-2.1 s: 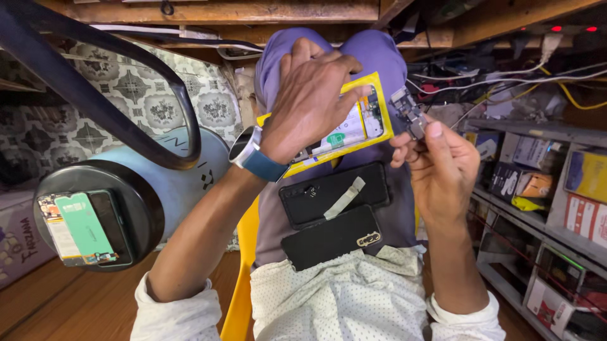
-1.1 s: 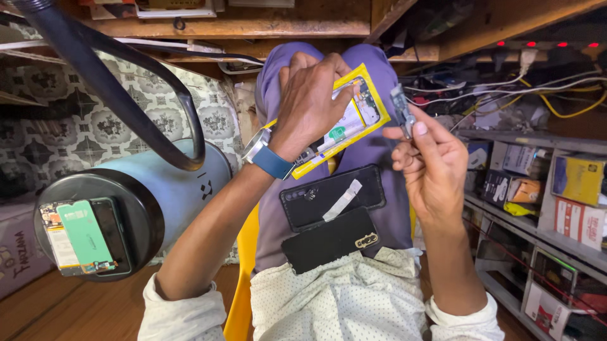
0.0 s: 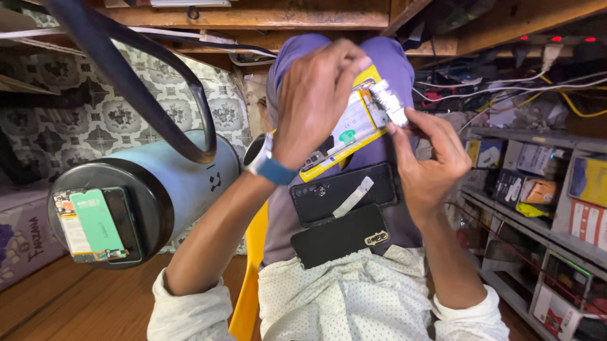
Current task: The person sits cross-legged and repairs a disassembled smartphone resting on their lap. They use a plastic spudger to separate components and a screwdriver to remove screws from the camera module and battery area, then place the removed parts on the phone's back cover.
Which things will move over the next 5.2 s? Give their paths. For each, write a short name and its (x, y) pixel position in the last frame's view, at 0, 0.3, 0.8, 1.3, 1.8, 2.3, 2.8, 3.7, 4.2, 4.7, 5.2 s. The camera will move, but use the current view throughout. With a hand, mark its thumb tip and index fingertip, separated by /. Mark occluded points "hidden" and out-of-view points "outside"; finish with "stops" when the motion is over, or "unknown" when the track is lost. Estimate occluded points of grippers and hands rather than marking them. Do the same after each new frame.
opened smartphone on yellow pad: (341, 127) (340, 126) (344, 127) (342, 128) (344, 127) (344, 126) (360, 123) (357, 158) (366, 193) (361, 189) (327, 179)
small dark phone component: (388, 102) (376, 100) (410, 100) (377, 105) (379, 107) (383, 107) (394, 115) hidden hidden hidden hidden
left hand: (361, 68)/(355, 69) (371, 76)/(362, 73) (368, 86)/(360, 76) (372, 87)/(363, 79) (376, 88)/(366, 76) (379, 96)/(374, 83) (336, 104)/(334, 81) (337, 145)/(325, 112) (356, 176)/(355, 160) (351, 169)/(351, 151) (308, 159)/(312, 142)
right hand: (396, 125)/(410, 111) (382, 124)/(389, 114) (412, 120)/(427, 108) (380, 129)/(385, 118) (395, 126)/(402, 108) (393, 125)/(393, 123) (394, 125)/(403, 104) (397, 204)/(395, 162) (390, 142)/(386, 136) (384, 133)/(379, 134) (386, 155)/(381, 156)

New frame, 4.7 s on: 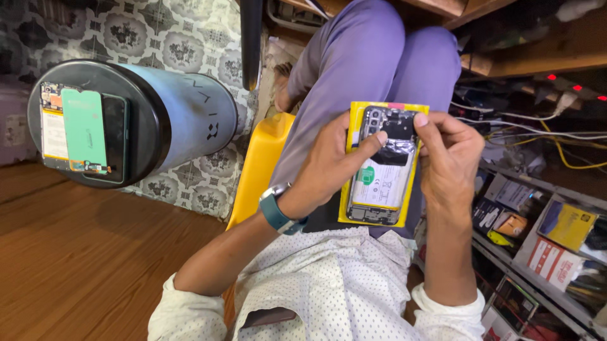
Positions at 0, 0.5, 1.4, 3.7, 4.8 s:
opened smartphone on yellow pad: (383, 164) (363, 140) (364, 111) (344, 150) (346, 146)
left hand: (385, 139)/(388, 124) (353, 114)/(358, 101) (346, 72)/(360, 62) (336, 127)/(344, 122) (338, 126)/(340, 121)
right hand: (420, 118)/(413, 118) (419, 136)/(413, 137) (534, 89)/(541, 79) (574, 28)/outside (430, 94)/(516, 98)

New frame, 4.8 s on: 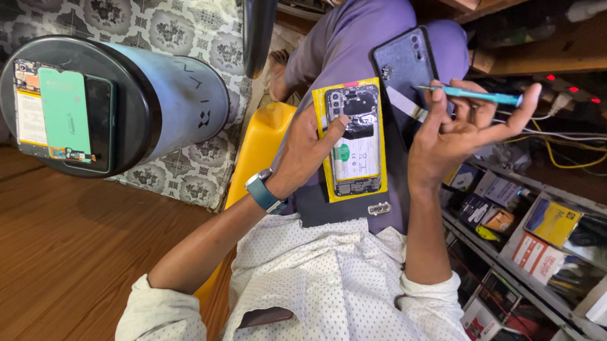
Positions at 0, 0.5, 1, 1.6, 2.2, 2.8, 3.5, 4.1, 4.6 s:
blue precision screwdriver: (474, 95) (441, 123) (418, 125) (419, 121) (419, 123) (420, 110) (419, 105) (422, 105) (418, 103)
right hand: (441, 90)/(530, 99) (411, 119)/(502, 126) (387, 126)/(470, 132) (392, 121)/(477, 127) (390, 123)/(475, 130) (393, 116)/(483, 102) (390, 116)/(474, 97) (392, 118)/(475, 99) (388, 112)/(467, 91)

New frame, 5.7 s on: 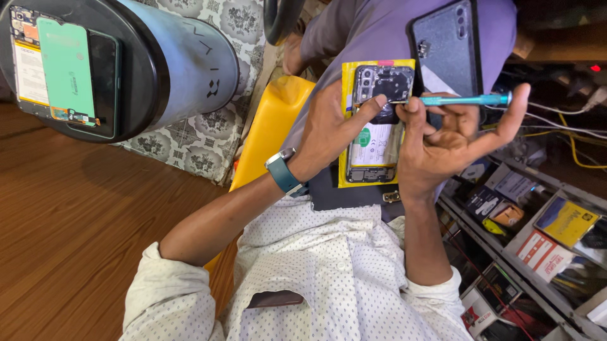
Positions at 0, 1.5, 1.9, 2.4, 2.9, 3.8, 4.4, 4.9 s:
blue precision screwdriver: (455, 100) (458, 109) (456, 109) (454, 110) (432, 107) (458, 98) (453, 107) (455, 105)
right hand: (418, 100)/(519, 106) (425, 102)/(523, 116) (423, 102)/(517, 116) (423, 102)/(516, 116) (408, 95)/(477, 98) (427, 94)/(521, 105) (422, 99)/(518, 114) (423, 99)/(518, 114)

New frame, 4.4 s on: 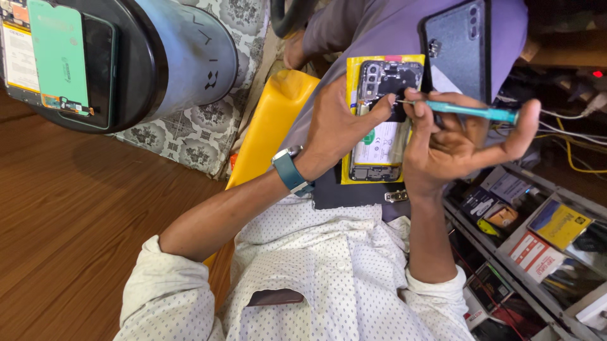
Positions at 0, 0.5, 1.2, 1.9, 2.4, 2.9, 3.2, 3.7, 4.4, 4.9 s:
blue precision screwdriver: (462, 110) (463, 108) (461, 106) (466, 107) (464, 107) (463, 111) (445, 108) (435, 91) (439, 84) (436, 90)
left hand: (391, 100)/(384, 92) (391, 99)/(383, 91) (389, 99)/(382, 92) (389, 98)/(379, 100) stops
right hand: (430, 101)/(529, 119) (431, 100)/(528, 119) (430, 97)/(528, 115) (436, 98)/(533, 119) (435, 99)/(530, 120) (429, 100)/(527, 119) (420, 95)/(497, 104) (411, 91)/(472, 76) (410, 84)/(480, 72) (411, 89)/(479, 79)

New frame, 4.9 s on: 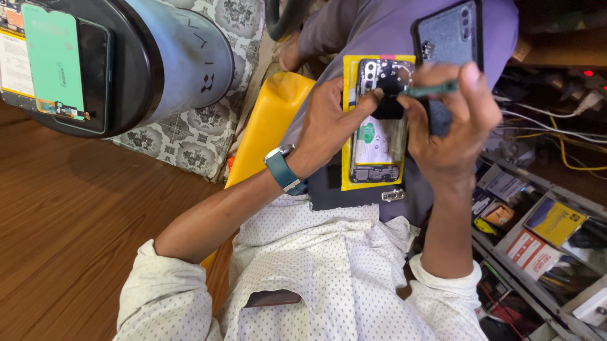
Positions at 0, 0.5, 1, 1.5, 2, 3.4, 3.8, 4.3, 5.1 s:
blue precision screwdriver: (430, 90) (432, 85) (444, 93) (436, 71) (454, 65) (460, 73) (490, 90) (507, 95) (518, 132)
left hand: (379, 95)/(372, 102) (379, 96)/(373, 100) (378, 93)/(376, 98) (378, 94)/(375, 98) (379, 95)/(378, 97) (379, 96)/(379, 98) (379, 97)/(379, 97) (379, 97)/(380, 96) (370, 110)/(375, 88)
right hand: (405, 89)/(471, 79) (402, 88)/(462, 63) (421, 78)/(503, 75) (445, 72)/(439, 44) (440, 71)/(452, 40) (454, 70)/(454, 61) (479, 89)/(480, 78) (491, 81)/(501, 70) (504, 119)/(590, 148)

